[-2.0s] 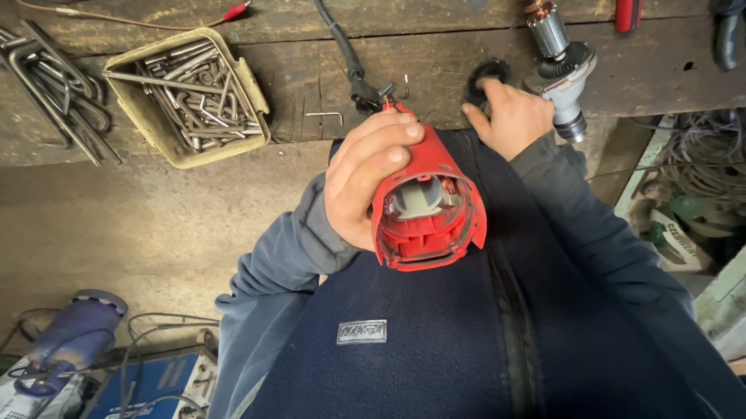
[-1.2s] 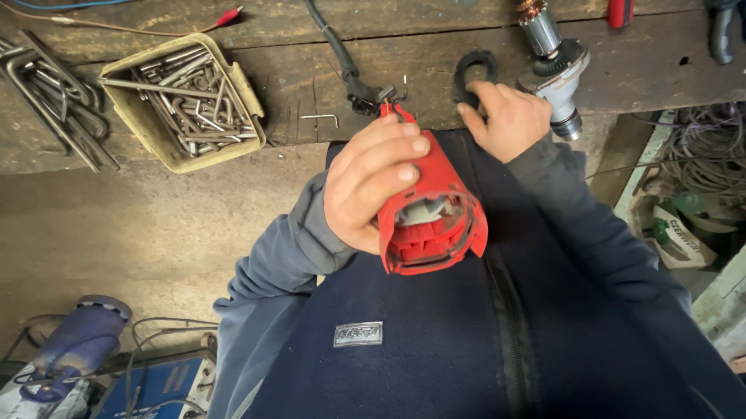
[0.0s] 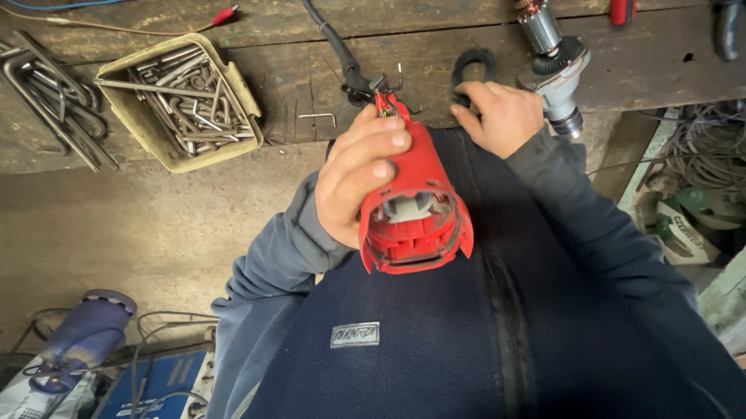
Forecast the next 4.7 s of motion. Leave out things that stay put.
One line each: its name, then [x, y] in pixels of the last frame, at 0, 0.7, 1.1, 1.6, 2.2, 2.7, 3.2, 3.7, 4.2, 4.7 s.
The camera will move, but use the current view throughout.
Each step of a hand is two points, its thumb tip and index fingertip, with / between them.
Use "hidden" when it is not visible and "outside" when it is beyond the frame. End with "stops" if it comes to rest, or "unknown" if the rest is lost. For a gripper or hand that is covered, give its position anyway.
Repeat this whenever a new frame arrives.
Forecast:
red drill motor housing with wired switch and cord: [411, 196] [371, 180] [332, 174] [218, 132] [237, 95] [249, 138] [268, 140] [424, 222] [439, 241] [435, 240]
left hand: [420, 212]/[388, 163] [383, 180]/[342, 138] [357, 211]/[284, 117] [176, 217]/[195, 77] [180, 151]/[196, 81] [193, 224]/[225, 65] [224, 232]/[228, 89] [393, 269]/[365, 194] [417, 269]/[407, 215] [410, 266]/[395, 210]
right hand: [453, 108]/[462, 93] [445, 118]/[447, 97] [410, 147]/[408, 127] [406, 178]/[410, 167] [403, 156]/[407, 145] [401, 157]/[408, 143] [381, 154]/[393, 137] [411, 162]/[416, 136] [411, 157]/[412, 135] [416, 155]/[417, 137]

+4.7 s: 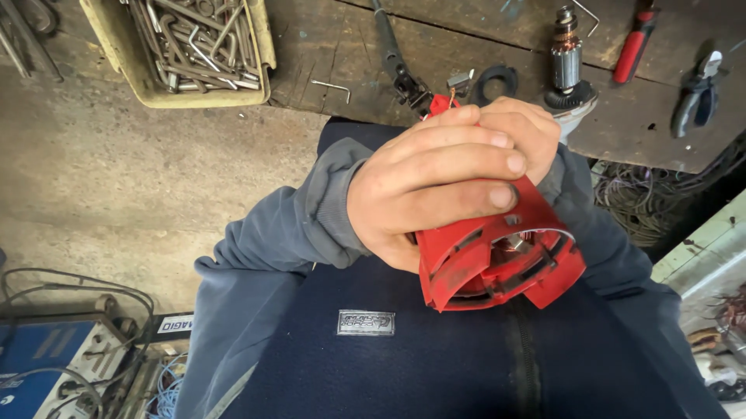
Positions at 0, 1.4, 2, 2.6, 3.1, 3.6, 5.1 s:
red drill motor housing with wired switch and cord: [492, 233] [485, 239] [485, 220] [474, 203] [472, 223] [476, 239] [487, 171]
left hand: [477, 255]/[500, 191] [472, 267]/[495, 208] [461, 267]/[483, 158] [466, 245]/[467, 121] [466, 245]/[474, 161] [451, 269]/[481, 185] [465, 187]/[520, 129]
right hand: [470, 141]/[476, 123] [461, 138]/[462, 131] [463, 148]/[471, 132] [454, 168]/[463, 139] [455, 161]/[469, 135] [461, 164]/[471, 144] [484, 244]/[497, 204]

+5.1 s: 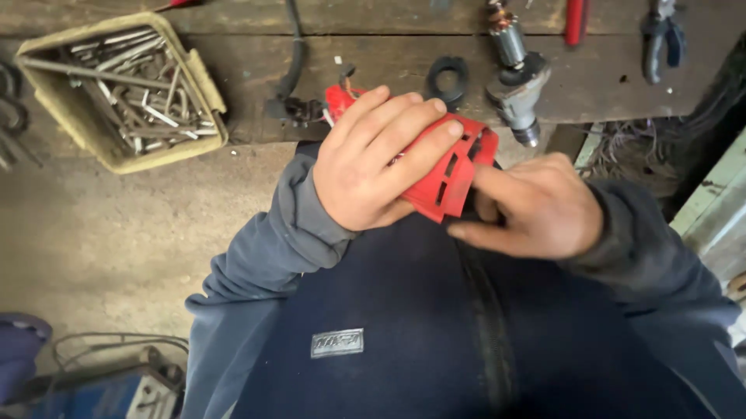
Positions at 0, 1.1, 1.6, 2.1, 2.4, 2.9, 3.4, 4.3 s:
red drill motor housing with wired switch and cord: [438, 165] [461, 169] [470, 157] [446, 140] [439, 133] [429, 124] [447, 105] [433, 139]
left hand: [425, 184]/[453, 120] [450, 184]/[487, 131] [446, 193]/[483, 152] [419, 186]/[405, 82] [422, 180]/[401, 76] [429, 145]/[392, 73] [406, 137]/[399, 67] [342, 115]/[361, 94]
right hand: [461, 234]/[464, 193] [463, 228]/[430, 206] [475, 212]/[443, 169] [507, 179]/[422, 120] [499, 179]/[425, 94] [452, 214]/[405, 108] [489, 151]/[456, 77] [466, 173]/[416, 96]

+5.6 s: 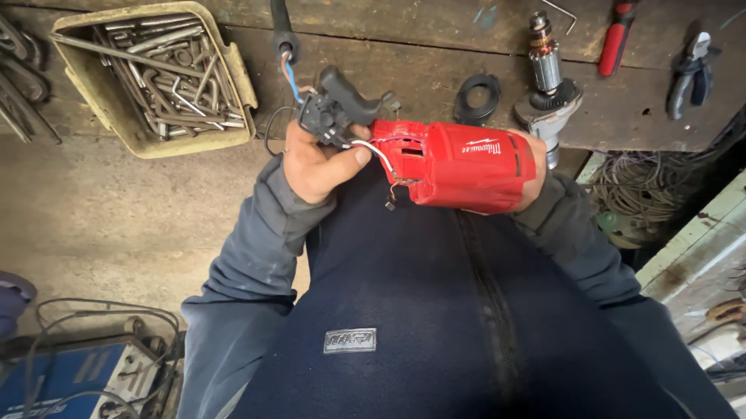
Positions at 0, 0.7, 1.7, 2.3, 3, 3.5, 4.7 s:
red drill motor housing with wired switch and cord: [464, 166] [469, 163] [454, 155] [453, 158] [452, 157] [452, 160] [440, 162]
left hand: [365, 158]/[364, 130] [364, 146]/[365, 102] [377, 130]/[372, 111] [381, 132]/[379, 115] [382, 141]/[382, 124] [376, 159]/[382, 144] [360, 161]/[383, 149]
right hand: [449, 187]/[448, 155] [459, 176]/[455, 138] [453, 180]/[447, 157] [447, 183]/[433, 159] [451, 187]/[446, 161] [454, 192]/[452, 163] [453, 190]/[446, 168]

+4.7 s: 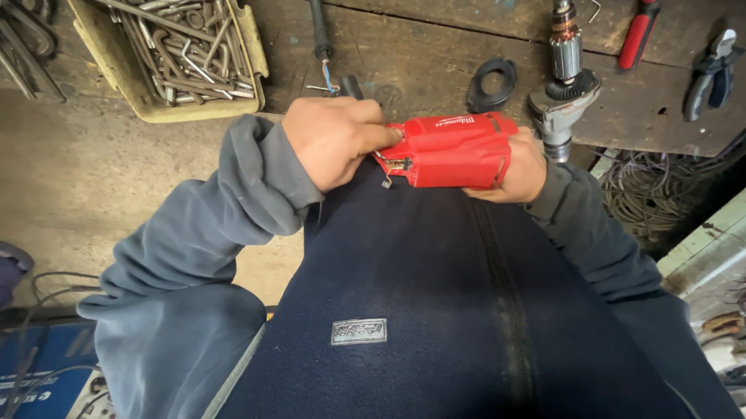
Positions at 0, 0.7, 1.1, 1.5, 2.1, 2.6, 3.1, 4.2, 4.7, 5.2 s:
red drill motor housing with wired switch and cord: [452, 151] [465, 135] [464, 133] [460, 124] [460, 117] [462, 117] [460, 117] stops
left hand: [371, 146]/[396, 135] [332, 115]/[344, 93] [351, 122]/[360, 98] [354, 109]/[354, 92] [352, 96]/[358, 78] [385, 112]/[394, 88] [387, 122]/[385, 101] [387, 129]/[405, 115] [391, 119]/[407, 107] [408, 122]/[408, 112]
right hand: [462, 182]/[457, 158] [461, 175]/[448, 146] [465, 174]/[453, 137] [471, 162]/[459, 116] [500, 136]/[469, 99] [493, 136]/[468, 100] [486, 138]/[457, 106] [467, 138]/[447, 117] [467, 139]/[447, 114] [463, 136]/[444, 112]

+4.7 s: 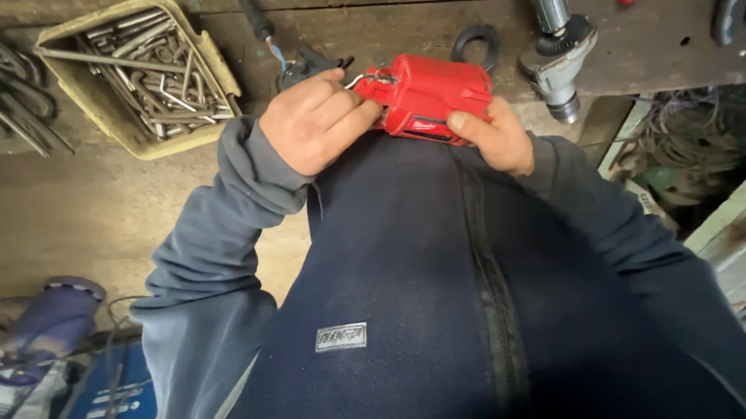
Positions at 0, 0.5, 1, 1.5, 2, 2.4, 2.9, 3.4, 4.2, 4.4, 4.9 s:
left hand: [360, 116]/[371, 101] [381, 116]/[376, 106] [370, 106]/[358, 103] [367, 103]/[357, 57] [315, 107]/[319, 76] [313, 106]/[326, 77] [287, 101]/[289, 76] [283, 91]/[285, 72] [342, 96]/[339, 73] [351, 93]/[344, 79] [355, 121]/[347, 106]
right hand: [454, 119]/[432, 97] [449, 117]/[428, 95] [447, 130]/[428, 103] [440, 137]/[425, 103] [448, 132]/[431, 97] [448, 135]/[429, 96] [463, 119]/[438, 80] [463, 116]/[437, 75] [463, 111]/[439, 77] [464, 112]/[442, 78] [460, 120]/[440, 90]

